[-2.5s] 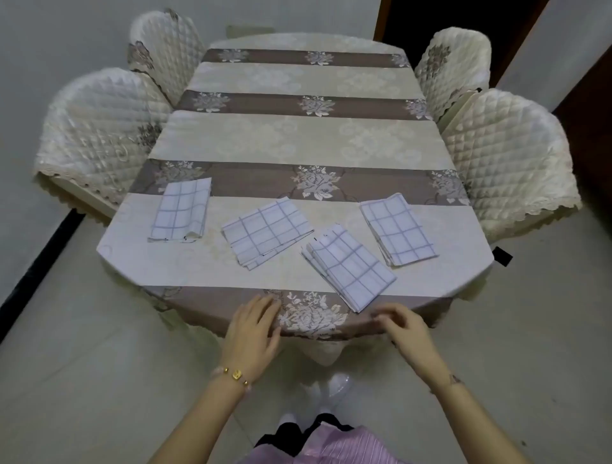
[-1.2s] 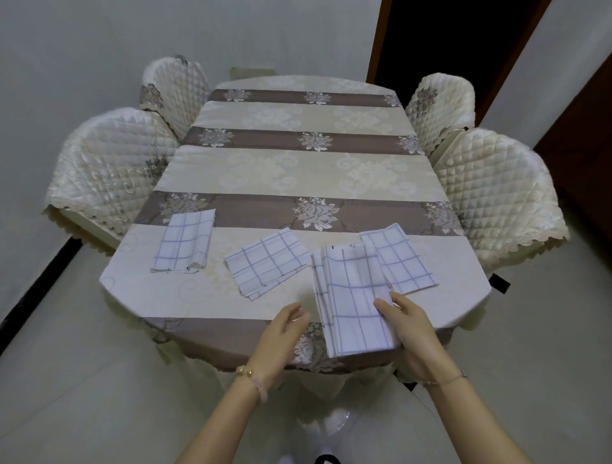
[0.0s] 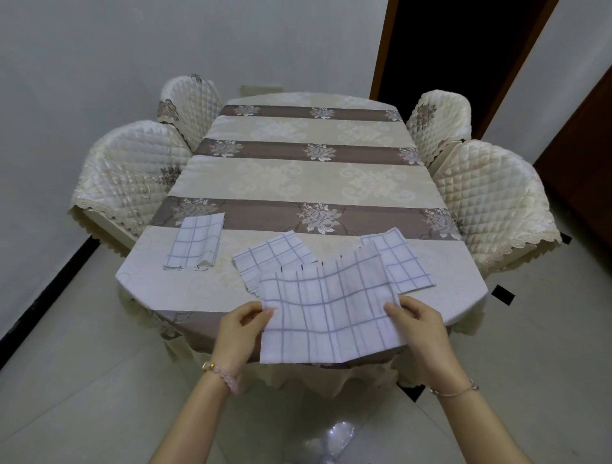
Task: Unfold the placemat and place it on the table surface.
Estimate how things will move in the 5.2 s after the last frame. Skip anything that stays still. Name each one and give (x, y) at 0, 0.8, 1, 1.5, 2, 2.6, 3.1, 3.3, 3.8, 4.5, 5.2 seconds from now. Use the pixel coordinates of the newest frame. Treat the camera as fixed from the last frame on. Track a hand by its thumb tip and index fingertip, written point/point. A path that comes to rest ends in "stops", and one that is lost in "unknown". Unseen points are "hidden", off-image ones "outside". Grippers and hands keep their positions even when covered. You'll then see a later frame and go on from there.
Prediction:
white checkered placemat: (330, 311) (363, 332) (338, 314) (332, 332) (331, 341) (324, 307) (338, 299) (340, 301) (340, 300) (319, 308) (383, 294)
left hand: (273, 309)/(276, 314) (335, 285)/(339, 276) (322, 270)/(323, 271) (352, 296)/(343, 271) (340, 293)/(338, 296) (240, 255)/(245, 256) (264, 286)/(265, 292) (273, 318)/(270, 317) (279, 328)/(278, 321) (284, 309)/(284, 303) (263, 225)/(266, 230)
right hand: (385, 303)/(377, 308) (375, 295)/(365, 294) (389, 270)/(385, 258) (348, 262)/(338, 265) (340, 289)/(336, 296) (401, 262)/(395, 257) (398, 249)/(395, 257) (402, 257)/(401, 263) (307, 337)/(306, 312) (355, 293)/(351, 296) (525, 309)/(520, 322)

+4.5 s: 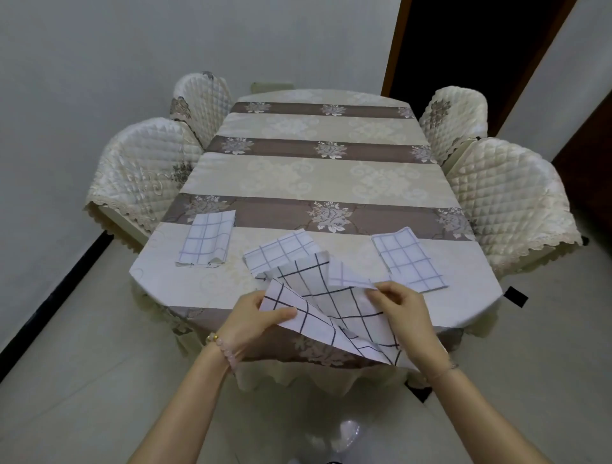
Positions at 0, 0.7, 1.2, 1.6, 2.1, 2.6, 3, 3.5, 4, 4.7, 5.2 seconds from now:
white checkered placemat: (330, 308) (398, 296) (502, 394) outside outside outside outside (570, 96) (453, 98) (386, 124) (386, 128)
left hand: (295, 308)/(295, 302) (275, 224)/(278, 229) (400, 256)/(393, 265) (527, 315)/(506, 319) outside outside (591, 125)/(591, 132) (512, 76)/(509, 92) (411, 86)/(417, 92) (360, 136)/(364, 139) (390, 152)/(384, 158)
right hand: (366, 293)/(362, 297) (544, 314)/(538, 326) outside outside outside outside outside (572, 78)/(586, 79) (441, 53)/(433, 58) (357, 100)/(367, 94) (372, 106)/(366, 109)

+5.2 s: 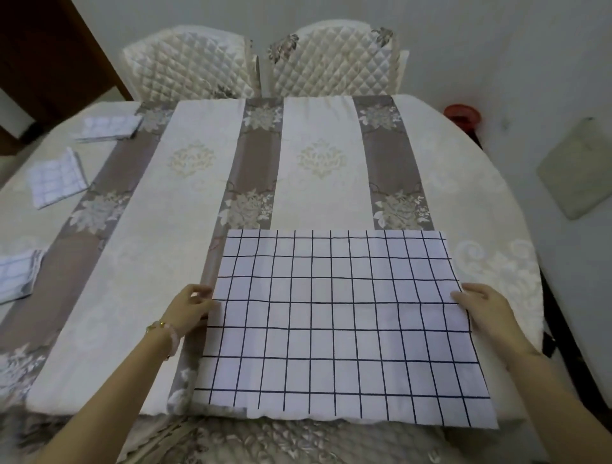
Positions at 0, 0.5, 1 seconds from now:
white checkered placemat: (339, 316) (336, 309) (329, 306)
left hand: (220, 303)/(214, 293) (223, 306)/(225, 289) (308, 342)/(309, 330)
right hand: (451, 295)/(458, 287) (450, 295)/(457, 280) (380, 288)/(377, 270)

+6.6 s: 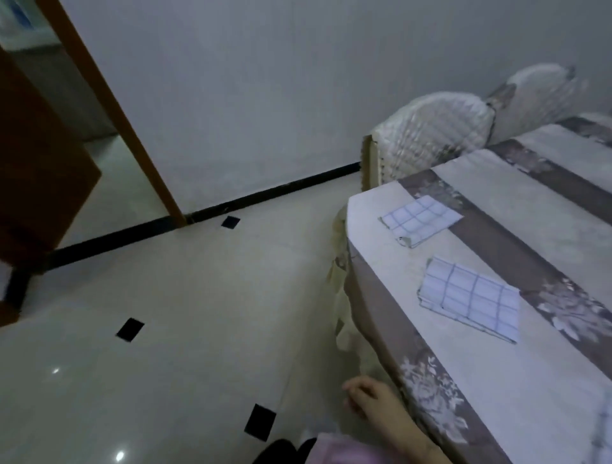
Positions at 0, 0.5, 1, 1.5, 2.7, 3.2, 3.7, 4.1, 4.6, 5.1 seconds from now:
white checkered placemat: (470, 298) (470, 298) (456, 304) (466, 290) (447, 296) (466, 284) (465, 310) (461, 302) (453, 296) (438, 306)
left hand: outside (382, 263)/(391, 267) (394, 272)/(393, 274) (436, 264)/(455, 250) (469, 233)/(475, 244) (454, 229)/(452, 216) (470, 290)/(489, 286) (463, 277)/(481, 296) (423, 217)/(417, 223) (392, 261)/(408, 249)
right hand: (354, 396)/(345, 401) (484, 322)/(483, 314) (492, 334)/(502, 336) (509, 317)/(504, 310) (489, 290)/(502, 298) (482, 301)/(476, 290) (480, 295)/(483, 280) (458, 292)/(482, 279) (542, 368)/(539, 353) (479, 332)/(485, 320)

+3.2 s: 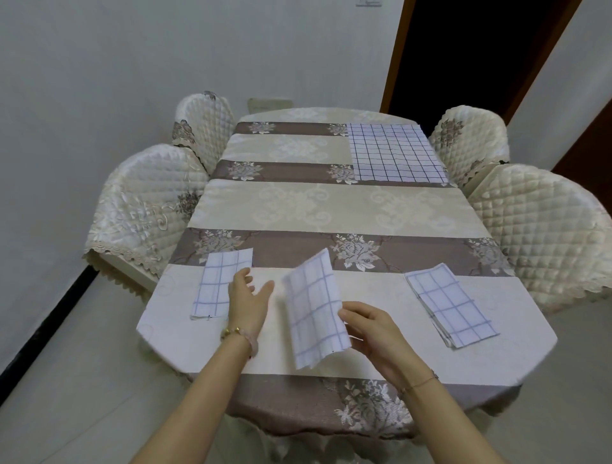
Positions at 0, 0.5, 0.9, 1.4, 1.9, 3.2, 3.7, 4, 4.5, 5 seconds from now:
white checkered placemat: (316, 309) (335, 331) (326, 326) (313, 320) (310, 336) (323, 320) (304, 312) (299, 343) (324, 384) (324, 387)
left hand: (270, 279)/(256, 267) (328, 321)/(335, 306) (314, 314)/(335, 314) (235, 285)/(235, 296) (249, 348)/(249, 321) (285, 317)/(276, 300) (244, 281)/(246, 287) (236, 240)/(236, 247) (347, 312)/(339, 295) (344, 311)/(334, 309)
right hand: (337, 314)/(328, 312) (333, 313)/(323, 298) (319, 324)/(321, 298) (392, 313)/(382, 305) (350, 330)/(344, 317) (279, 319)/(275, 308) (324, 288)/(330, 305) (357, 273)/(385, 288) (354, 299)/(373, 312) (337, 302)/(335, 314)

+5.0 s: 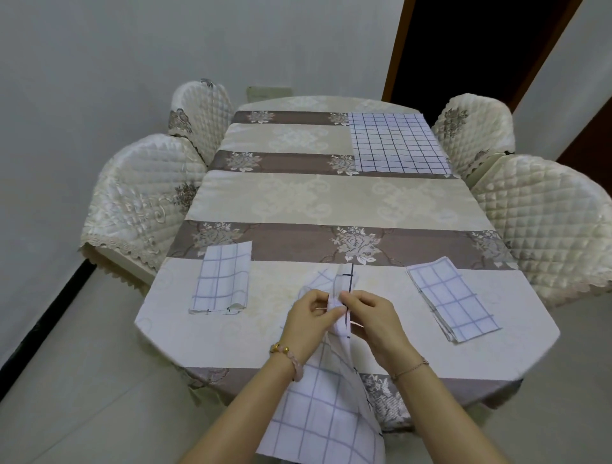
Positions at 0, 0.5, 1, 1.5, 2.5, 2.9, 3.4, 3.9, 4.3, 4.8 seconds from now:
white checkered placemat: (325, 383) (331, 339) (301, 357) (300, 361) outside outside outside (44, 172) (99, 76) (201, 52)
left hand: (345, 306)/(335, 304) (236, 270)/(237, 273) (189, 286)/(202, 300) (195, 337)/(190, 346) outside outside outside outside/(2, 151) (88, 41)/(88, 42) (192, 8)/(192, 13)
right hand: (339, 297)/(336, 310) (401, 280)/(404, 292) (409, 296)/(405, 302) (400, 351)/(402, 353) (113, 381)/(96, 388) (15, 341)/outside (43, 229)/(37, 228) (106, 153)/(103, 150) (148, 61)/(140, 53) (241, 58)/(236, 50)

